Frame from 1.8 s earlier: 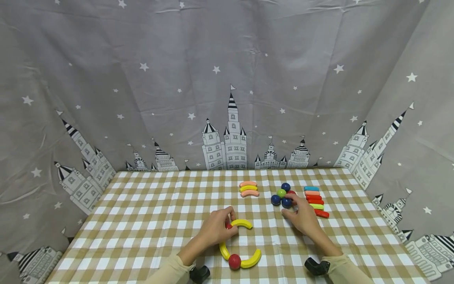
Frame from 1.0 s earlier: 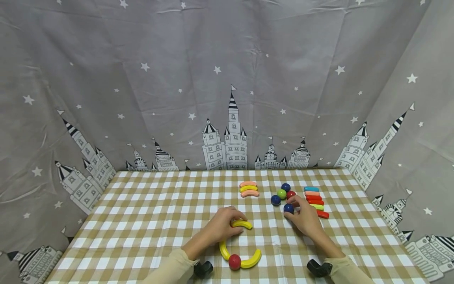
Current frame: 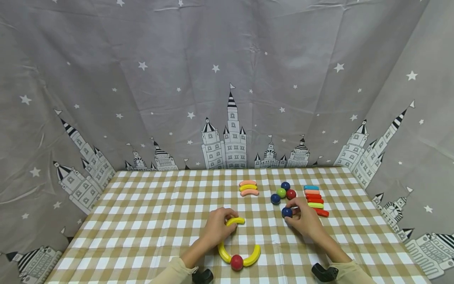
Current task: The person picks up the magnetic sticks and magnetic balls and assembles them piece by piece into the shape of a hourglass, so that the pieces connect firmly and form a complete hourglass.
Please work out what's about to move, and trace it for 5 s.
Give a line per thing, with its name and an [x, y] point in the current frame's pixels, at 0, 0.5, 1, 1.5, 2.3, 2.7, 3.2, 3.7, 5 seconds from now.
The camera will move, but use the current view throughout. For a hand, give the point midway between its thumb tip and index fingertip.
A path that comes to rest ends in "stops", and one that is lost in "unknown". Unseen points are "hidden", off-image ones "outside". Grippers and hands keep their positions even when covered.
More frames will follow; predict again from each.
blue magnetic ball: [287, 213] [286, 214] [279, 217] [264, 221] [250, 222] stops
left hand: [228, 219] [232, 220] [232, 219] [231, 218] [231, 218] [232, 218] [232, 218] [232, 218] [243, 222]
right hand: [278, 212] [276, 213] [269, 216] [254, 219] [240, 222] [240, 223] [240, 222] [243, 224] [244, 251]

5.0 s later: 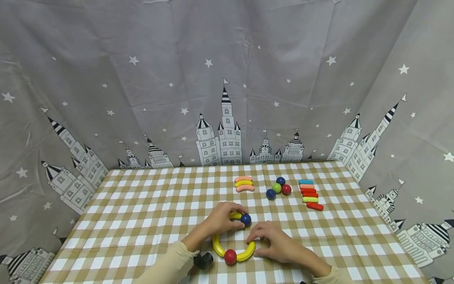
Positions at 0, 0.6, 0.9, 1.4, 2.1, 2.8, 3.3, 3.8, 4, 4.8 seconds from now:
chain of curved yellow magnetic sticks and red balls: [218, 247] [218, 247] [218, 247] [225, 250] [238, 253] [250, 252] stops
right hand: [240, 247] [242, 244] [240, 243] [245, 229] [248, 220] [248, 216] [243, 216] [239, 215] [239, 215] [247, 229]

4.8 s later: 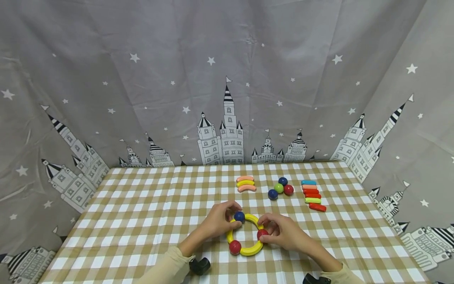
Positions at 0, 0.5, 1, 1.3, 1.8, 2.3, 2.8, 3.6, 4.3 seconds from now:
chain of curved yellow magnetic sticks and red balls: [252, 250] [255, 249] [260, 240] [260, 231] [259, 226] stops
blue magnetic ball: [239, 217] [238, 217] [233, 219] [230, 217] [229, 212] stops
left hand: [233, 216] [232, 217] [227, 218] [223, 216] [223, 211] stops
right hand: [249, 230] [252, 230] [250, 219] [248, 211] [247, 207] [260, 206] [294, 206] [309, 206] [302, 212]

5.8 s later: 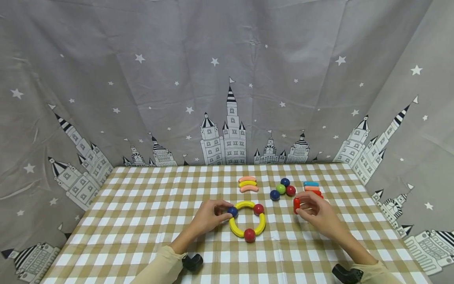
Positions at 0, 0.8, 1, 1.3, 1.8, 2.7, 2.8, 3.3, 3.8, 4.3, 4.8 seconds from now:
short red magnetic stick: [297, 205] [270, 200] [265, 199] [263, 200] stops
right hand: [286, 204] [261, 198] [257, 198] [255, 199] [251, 198] [277, 194] [284, 193] [301, 196] [305, 199] [302, 204] [299, 206]

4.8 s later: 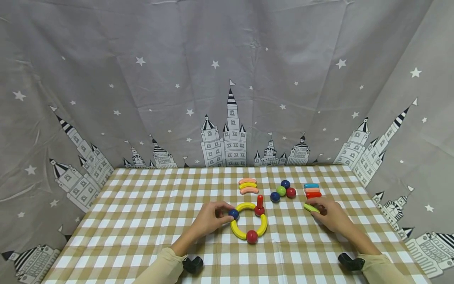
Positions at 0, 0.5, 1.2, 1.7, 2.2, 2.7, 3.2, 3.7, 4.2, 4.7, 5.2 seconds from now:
short lime green magnetic stick: [311, 208] [310, 207] [292, 212] [272, 218] [257, 225] stops
right hand: [299, 207] [299, 205] [283, 210] [263, 217] [248, 223] [245, 227] [245, 226] [256, 218] [277, 203] [282, 191] [280, 192]

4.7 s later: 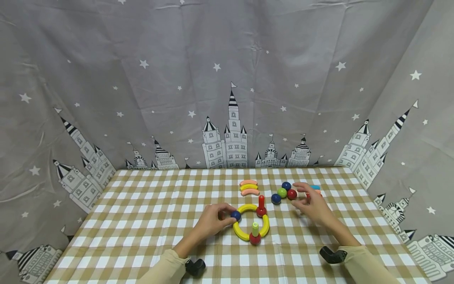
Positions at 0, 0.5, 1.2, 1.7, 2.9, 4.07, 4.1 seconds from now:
red magnetic ball: [292, 194] [292, 194] [291, 198] [291, 198] [277, 201] [260, 213] [260, 213]
right hand: [283, 193] [281, 193] [281, 197] [281, 197] [268, 201] [249, 215] [249, 215]

